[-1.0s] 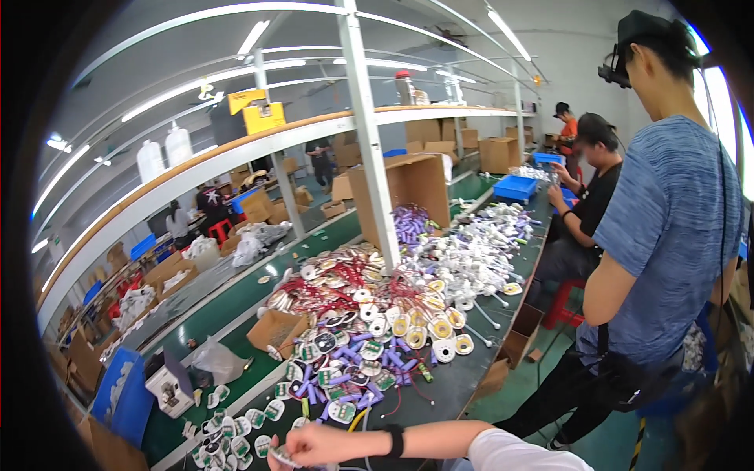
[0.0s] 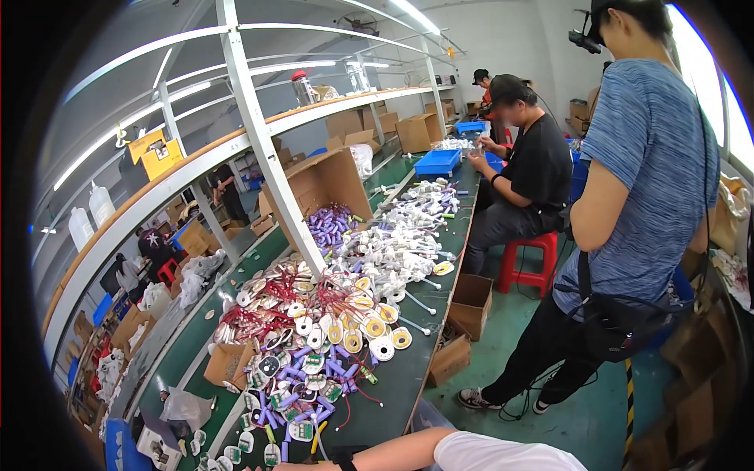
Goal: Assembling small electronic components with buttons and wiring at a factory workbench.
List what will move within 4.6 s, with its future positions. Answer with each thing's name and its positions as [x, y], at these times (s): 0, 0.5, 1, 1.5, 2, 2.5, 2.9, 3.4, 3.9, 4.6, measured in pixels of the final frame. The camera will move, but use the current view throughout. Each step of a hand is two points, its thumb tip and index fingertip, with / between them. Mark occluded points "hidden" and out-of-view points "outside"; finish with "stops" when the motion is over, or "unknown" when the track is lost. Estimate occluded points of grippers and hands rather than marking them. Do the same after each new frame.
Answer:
left hand: outside outside outside outside outside outside/[223, 466] outside/[209, 465] outside outside outside
right hand: outside outside [442, 338]/[440, 327] [440, 366]/[441, 365] [349, 463]/[351, 456] outside outside [315, 463]/[322, 457] [271, 435]/[267, 434] [283, 438]/[280, 437]

